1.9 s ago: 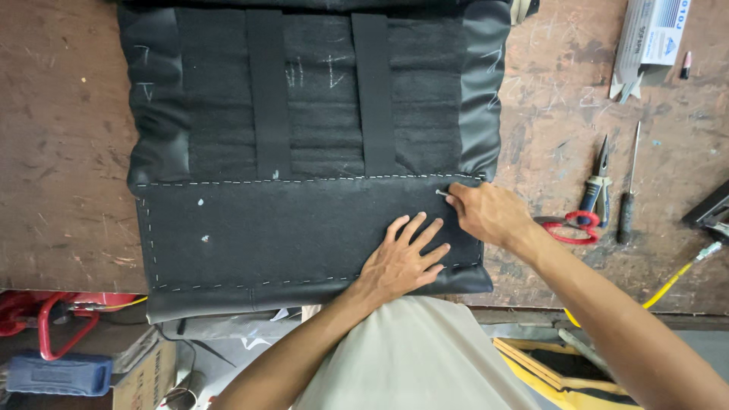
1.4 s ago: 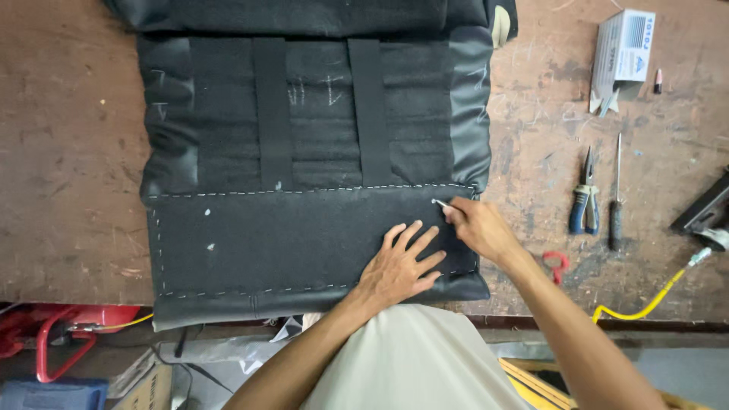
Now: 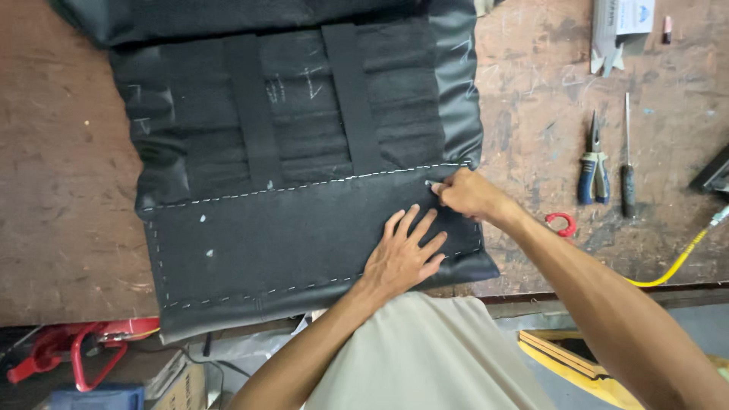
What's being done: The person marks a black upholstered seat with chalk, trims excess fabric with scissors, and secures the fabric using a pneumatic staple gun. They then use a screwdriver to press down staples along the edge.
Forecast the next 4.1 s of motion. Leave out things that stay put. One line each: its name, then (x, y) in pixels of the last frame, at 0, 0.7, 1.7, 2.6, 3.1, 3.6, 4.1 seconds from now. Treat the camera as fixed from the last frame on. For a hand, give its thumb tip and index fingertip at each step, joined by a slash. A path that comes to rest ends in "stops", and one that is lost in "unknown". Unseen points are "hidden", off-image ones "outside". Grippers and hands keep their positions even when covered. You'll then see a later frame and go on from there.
red-handled scissors: (508, 212) (552, 256) (592, 273) (517, 243) stops
long black-handled screwdriver: (628, 161) (628, 161) (628, 161) (693, 141) (514, 213) (509, 214) (493, 197)
left hand: (441, 260)/(444, 235) (427, 199)/(425, 177) stops
right hand: (434, 187)/(447, 203) (452, 192)/(453, 203) (488, 182)/(488, 183) (671, 190)/(685, 172) (562, 238)/(562, 217) (560, 245)/(559, 222) (517, 214)/(516, 194)

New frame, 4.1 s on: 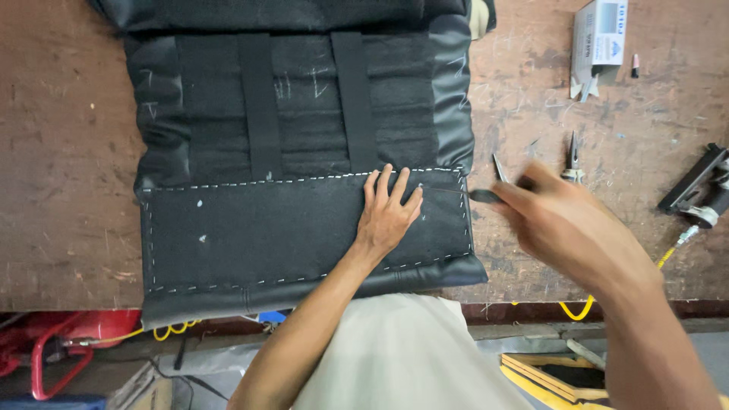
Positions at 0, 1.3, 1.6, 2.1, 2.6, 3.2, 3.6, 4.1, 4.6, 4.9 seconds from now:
red-handled scissors: (501, 177) (501, 177) (501, 177) (501, 177) (501, 177) (501, 177) (501, 177) (501, 177) (515, 205) (481, 196)
long black-handled screwdriver: (478, 195) (484, 193) (483, 194) (486, 192) (503, 212) (441, 160) (582, 145) (543, 137) (558, 135) (558, 135)
right hand: (500, 214)/(499, 196) (494, 191)/(491, 183) (493, 193)/(491, 184) (493, 194)/(494, 186) (532, 217)/(529, 211) (426, 165)/(436, 156) (588, 135)/(595, 132) (553, 153)/(540, 154) (502, 188)/(516, 169) (467, 205)/(470, 193)

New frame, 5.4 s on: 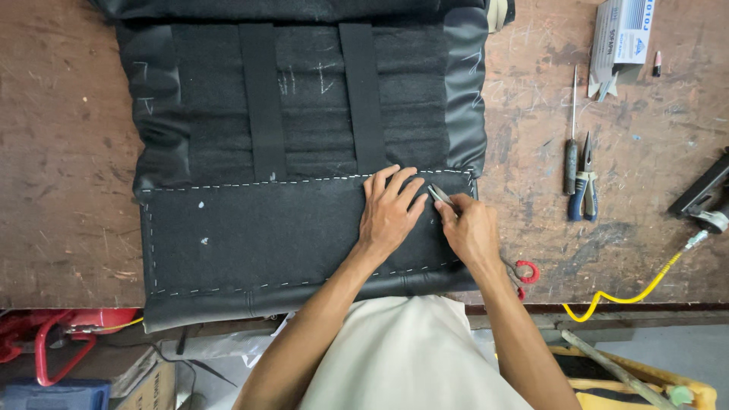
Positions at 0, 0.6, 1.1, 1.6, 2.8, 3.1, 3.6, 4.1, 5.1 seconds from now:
red-handled scissors: (487, 239) (493, 244) (499, 249) (491, 246) (484, 236) (483, 230) (495, 234) (486, 211) (435, 147)
right hand: (440, 202)/(447, 201) (436, 199)/(446, 201) (437, 201)/(447, 205) (430, 202)/(439, 210) (436, 201)/(445, 203) (436, 195)/(442, 198) (445, 199)/(448, 199) (438, 190)/(445, 184) (442, 192)/(449, 180)

